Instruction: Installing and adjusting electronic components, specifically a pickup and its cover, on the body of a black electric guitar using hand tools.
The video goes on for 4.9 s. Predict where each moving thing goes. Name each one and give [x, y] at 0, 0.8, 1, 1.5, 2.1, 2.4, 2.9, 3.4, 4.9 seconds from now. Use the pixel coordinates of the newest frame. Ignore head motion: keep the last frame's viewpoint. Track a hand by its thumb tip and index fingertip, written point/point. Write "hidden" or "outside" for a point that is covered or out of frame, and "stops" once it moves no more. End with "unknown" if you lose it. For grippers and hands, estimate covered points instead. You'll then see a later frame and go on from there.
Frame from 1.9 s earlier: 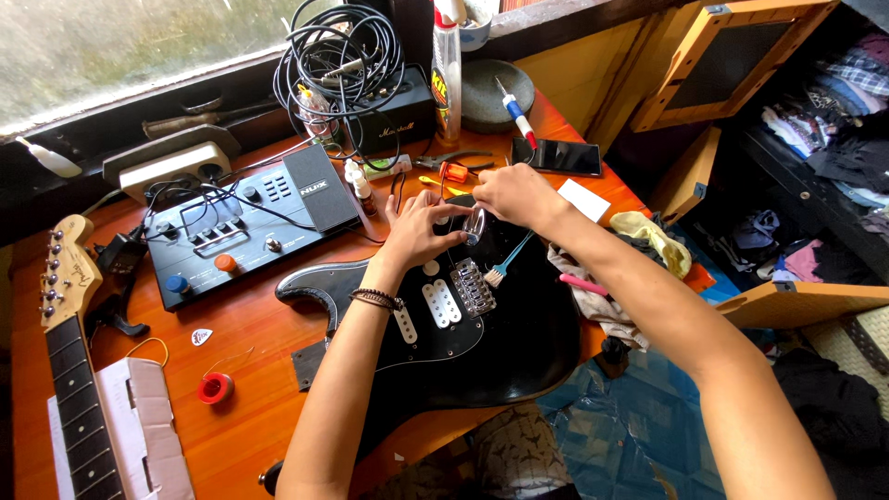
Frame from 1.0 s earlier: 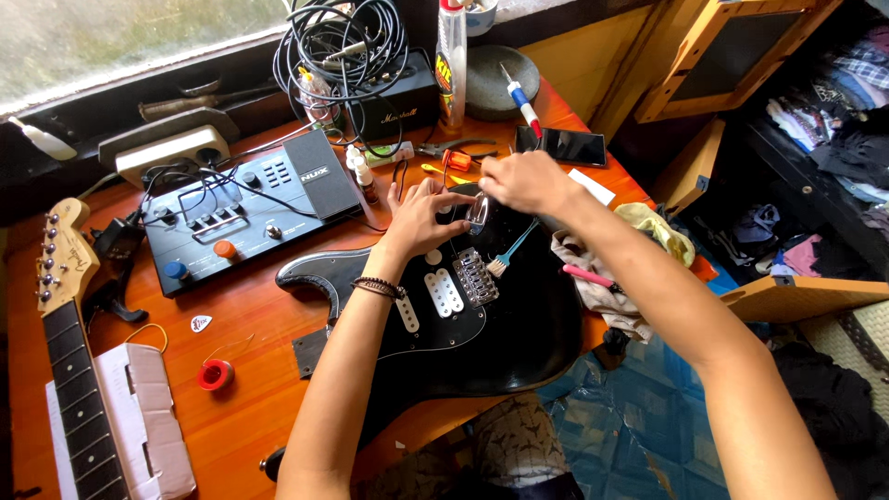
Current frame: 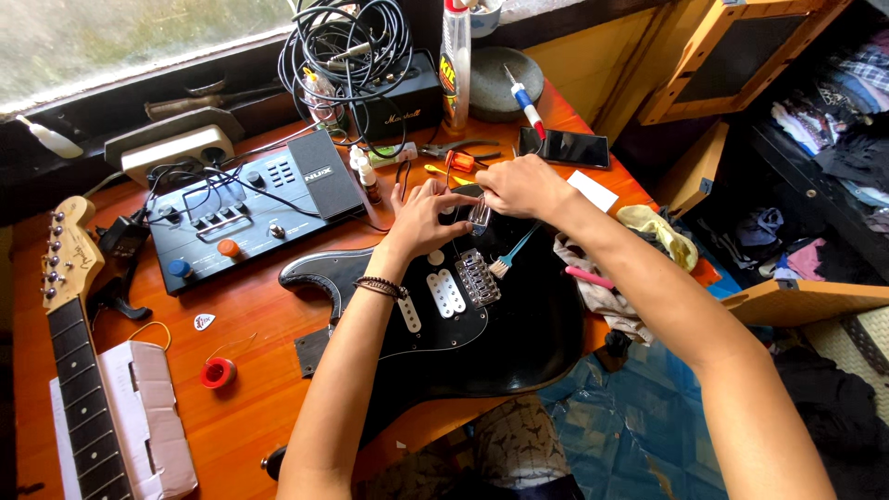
black-handled screwdriver: hidden hidden hidden [523, 184] [523, 184] [525, 184] [529, 184] [500, 191] [481, 187]
left hand: [473, 229]/[473, 201] [472, 228]/[471, 202] [473, 228]/[472, 201] [471, 228]/[474, 200] [472, 229]/[473, 202] [470, 229]/[474, 201] [470, 232]/[473, 202] [471, 234]/[472, 203] [475, 235]/[477, 220]
right hand: [483, 193]/[491, 186] [477, 191]/[493, 192] [479, 193]/[492, 192] [513, 177]/[528, 180] [519, 190]/[541, 183] [522, 179]/[550, 177] [531, 176]/[541, 169] [494, 193]/[500, 185] [464, 178]/[494, 172]

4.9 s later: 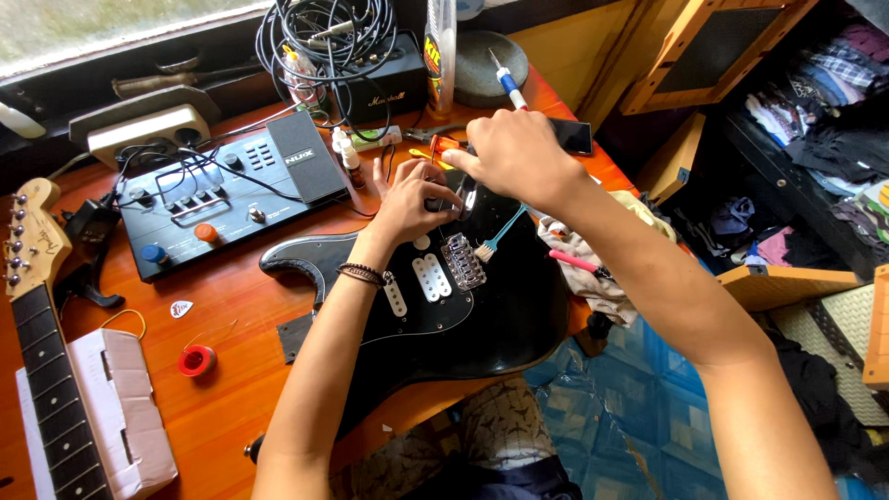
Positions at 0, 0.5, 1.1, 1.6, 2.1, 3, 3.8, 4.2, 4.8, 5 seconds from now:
right hand: [451, 157]/[481, 153] [466, 173]/[473, 148] [469, 170]/[477, 144] [461, 161]/[479, 136] [466, 169]/[474, 153] [459, 166]/[462, 148] [443, 153]/[469, 151] [448, 163]/[452, 149] [455, 161]/[454, 144] [455, 159]/[444, 137]

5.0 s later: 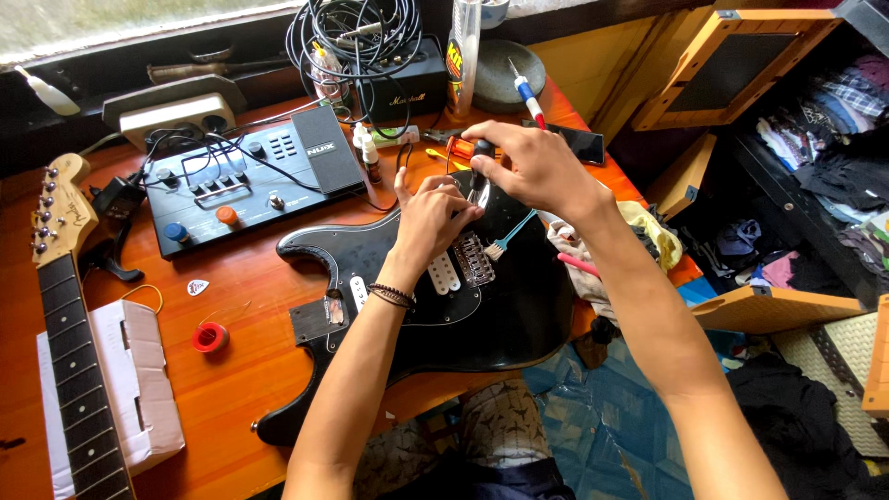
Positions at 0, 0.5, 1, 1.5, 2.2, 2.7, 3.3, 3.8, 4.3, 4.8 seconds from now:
left hand: [479, 214]/[477, 212] [484, 200]/[480, 195] [483, 202]/[483, 198] [483, 205]/[483, 202] [482, 207]/[483, 208] [479, 205]/[483, 214] stops
right hand: [477, 157]/[467, 136] [474, 158]/[480, 142] [479, 157]/[484, 143] [481, 167]/[500, 147] [474, 156]/[513, 149] [462, 157]/[508, 142] [462, 169]/[487, 149] [457, 168]/[506, 145] [458, 158]/[508, 145] [460, 160]/[516, 150]

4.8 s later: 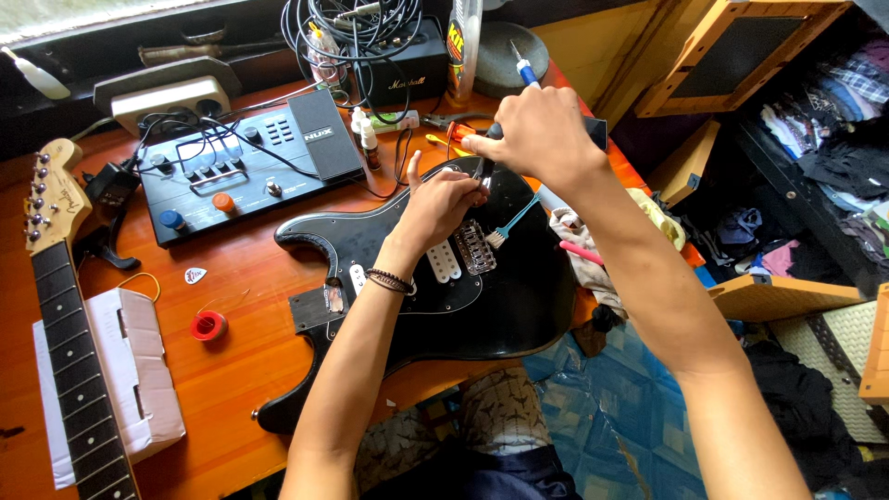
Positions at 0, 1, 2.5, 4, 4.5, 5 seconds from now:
black-handled screwdriver: [490, 140] [488, 140] [487, 145] [490, 144] [501, 122] [520, 117]
right hand: [460, 146]/[517, 135] [460, 156]/[515, 133] [476, 154]/[487, 124] [472, 143]/[514, 128] [481, 111]/[523, 111] [509, 107]/[539, 100]

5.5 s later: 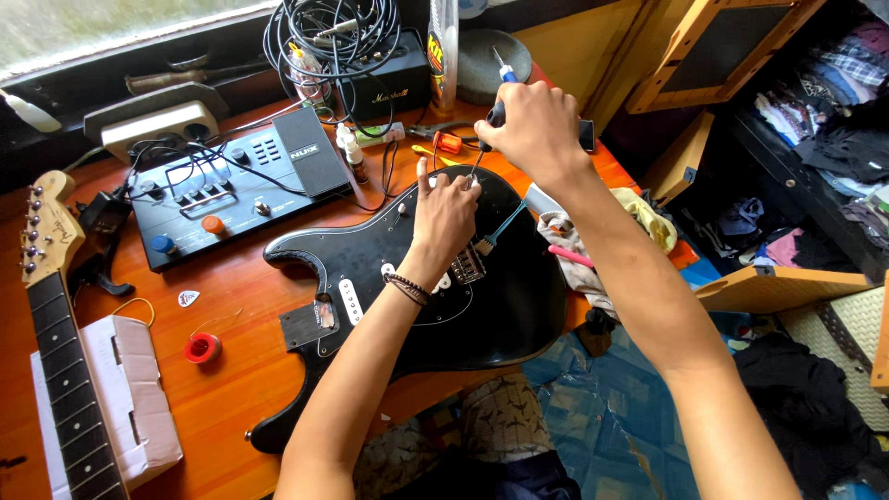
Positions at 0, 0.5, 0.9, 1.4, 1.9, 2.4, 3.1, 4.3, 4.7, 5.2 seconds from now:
left hand: [469, 202]/[473, 197] [466, 189]/[471, 198] [453, 172]/[465, 165] [455, 179]/[458, 180] [477, 169]/[470, 170] [480, 167]/[470, 169] [479, 166]/[469, 172] [479, 168]/[465, 175] [486, 177]/[470, 172] [480, 166]/[464, 172]
right hand: [477, 123]/[505, 115] [481, 124]/[506, 116] [482, 124]/[507, 120] [480, 122]/[500, 112] [453, 114]/[501, 110] [457, 116]/[501, 103] [481, 122]/[493, 109] [484, 126]/[489, 119] [489, 134]/[489, 106] [466, 126]/[493, 93]

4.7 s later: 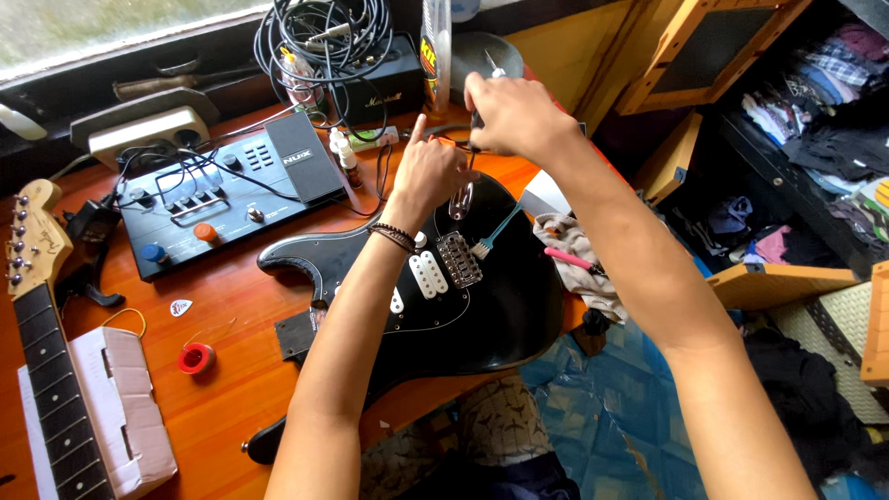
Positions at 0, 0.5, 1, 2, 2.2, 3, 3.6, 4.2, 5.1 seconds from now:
black-handled screwdriver: [476, 131] [473, 130] [483, 129] [478, 130] [478, 131] [477, 125] [478, 125] [544, 118] [515, 149]
left hand: [478, 179]/[462, 173] [473, 167]/[456, 173] [477, 172]/[456, 180] [476, 174]/[456, 177] [477, 172]/[456, 178] [472, 170]/[452, 180] [466, 171]/[451, 181] [424, 170]/[437, 151] [342, 417]/[314, 393]
right hand: [480, 136]/[480, 107] [458, 127]/[484, 95] [462, 135]/[495, 117] [461, 137]/[479, 110] [469, 130]/[481, 112] [467, 138]/[498, 118] [463, 134]/[495, 117] [542, 125]/[554, 114] [525, 164]/[535, 149]

